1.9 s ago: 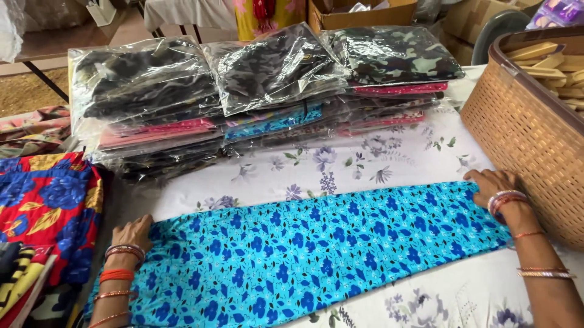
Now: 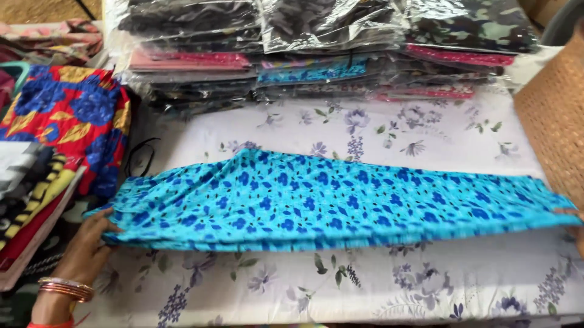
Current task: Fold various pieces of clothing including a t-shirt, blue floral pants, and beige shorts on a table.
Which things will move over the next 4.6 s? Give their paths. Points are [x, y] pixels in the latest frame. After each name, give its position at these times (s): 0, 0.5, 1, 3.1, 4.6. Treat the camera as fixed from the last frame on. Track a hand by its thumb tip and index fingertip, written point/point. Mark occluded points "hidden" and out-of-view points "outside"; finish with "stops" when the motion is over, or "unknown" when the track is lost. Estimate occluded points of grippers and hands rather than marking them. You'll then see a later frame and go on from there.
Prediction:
blue floral pants: [324, 202] [341, 239] [341, 242] [331, 241] [339, 240]
left hand: [105, 249]/[118, 229] [100, 283]/[121, 272] [188, 196]/[178, 194] [187, 201]/[181, 188] [220, 190]/[218, 186]

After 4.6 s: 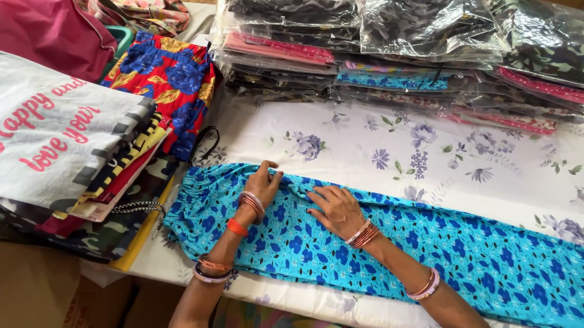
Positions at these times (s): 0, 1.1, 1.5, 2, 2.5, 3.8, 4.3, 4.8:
blue floral pants: [392, 241] [369, 246] [384, 243] [388, 241] [361, 247] [336, 237] [324, 233] [311, 235]
left hand: [283, 172]/[279, 168] [286, 201]/[282, 171] [283, 200]/[279, 171] [284, 199]/[281, 170] [305, 200]/[309, 172] [394, 212]/[397, 217] [318, 175]/[326, 172] [282, 199]/[274, 176]
right hand: [310, 211]/[311, 194] [445, 230]/[460, 201] outside outside outside [360, 313]/[356, 267] [386, 294]/[390, 274] [385, 296]/[389, 274]

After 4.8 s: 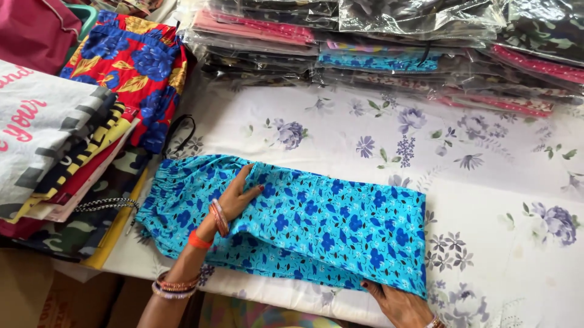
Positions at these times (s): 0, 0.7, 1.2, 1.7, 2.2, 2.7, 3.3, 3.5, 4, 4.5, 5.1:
blue floral pants: [292, 223] [290, 222] [283, 223] [288, 222] [290, 215] [280, 225] [290, 223] [324, 228] [387, 241] [321, 227] [316, 230]
left hand: [261, 187]/[253, 164] [265, 204]/[258, 171] [333, 223]/[332, 184] [271, 193]/[263, 164] [296, 255]/[287, 211] [286, 220]/[282, 184] [313, 209]/[311, 183] [340, 212]/[338, 186] [400, 260]/[393, 233] [391, 310]/[393, 301] [372, 319]/[385, 297]
right hand: [366, 284]/[372, 262] [374, 312]/[377, 278] [321, 230]/[323, 193] [394, 213]/[414, 182] [400, 270]/[419, 237] [409, 241]/[429, 233] [423, 225]/[416, 213] [467, 222]/[458, 214] [561, 240]/[540, 233] [353, 195]/[356, 166] [283, 206]/[287, 185]

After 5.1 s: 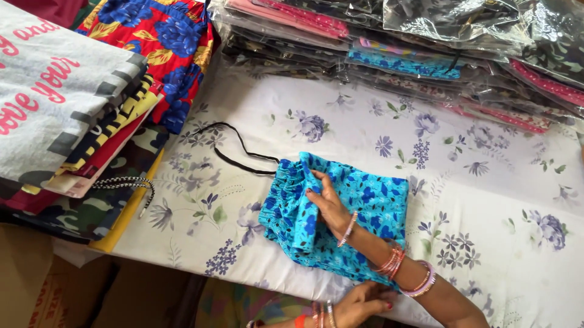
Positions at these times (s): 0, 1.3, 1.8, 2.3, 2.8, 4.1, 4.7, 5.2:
blue floral pants: [336, 219] [332, 213] [334, 206] [332, 211] [335, 212] [365, 208] [363, 208] [367, 205]
left hand: [388, 306]/[398, 286] [304, 160]/[305, 139] [344, 240]/[351, 206] [287, 208]/[282, 172] [289, 189]/[283, 155] [328, 159]/[320, 131] [318, 196]/[294, 169] [324, 213]/[318, 172]
right hand: [307, 192]/[308, 173] [370, 191]/[382, 166] [350, 243]/[359, 205] [375, 251]/[383, 215] [387, 212]/[397, 188] [408, 178]/[423, 155] [409, 220]/[425, 192] [410, 212]/[421, 187]

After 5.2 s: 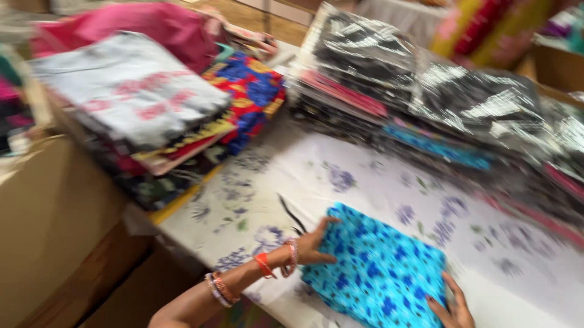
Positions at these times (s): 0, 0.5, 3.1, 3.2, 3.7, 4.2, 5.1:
blue floral pants: [379, 269] [342, 224] [123, 72] stops
beige shorts: hidden outside outside outside outside outside [435, 269]
left hand: [333, 259]/[336, 219] [303, 210]/[319, 179] outside outside outside [89, 174]/[109, 118] [318, 253]/[325, 220]

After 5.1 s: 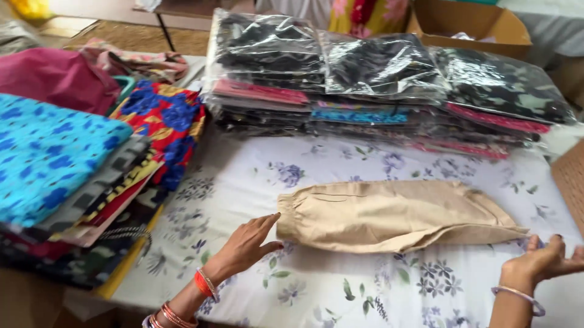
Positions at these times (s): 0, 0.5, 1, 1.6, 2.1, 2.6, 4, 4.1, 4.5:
beige shorts: [392, 217] [402, 221] [385, 246] [382, 244] [352, 212] [365, 209] [341, 225] [344, 226] [352, 212]
left hand: [282, 245]/[279, 212] [323, 227]/[329, 224] [274, 284]/[276, 286] [288, 220]/[282, 211] [264, 154]/[251, 151] [286, 215]/[288, 197] [272, 200]/[253, 177] [272, 198]/[251, 176] [253, 179]/[238, 164]
right hand: [548, 239]/[575, 240] [433, 216]/[436, 202] [472, 287]/[456, 277] [467, 212]/[482, 196] [454, 183]/[466, 187] [443, 232]/[444, 207] [476, 298]/[469, 280] [482, 283]/[477, 273] [469, 232]/[479, 216]

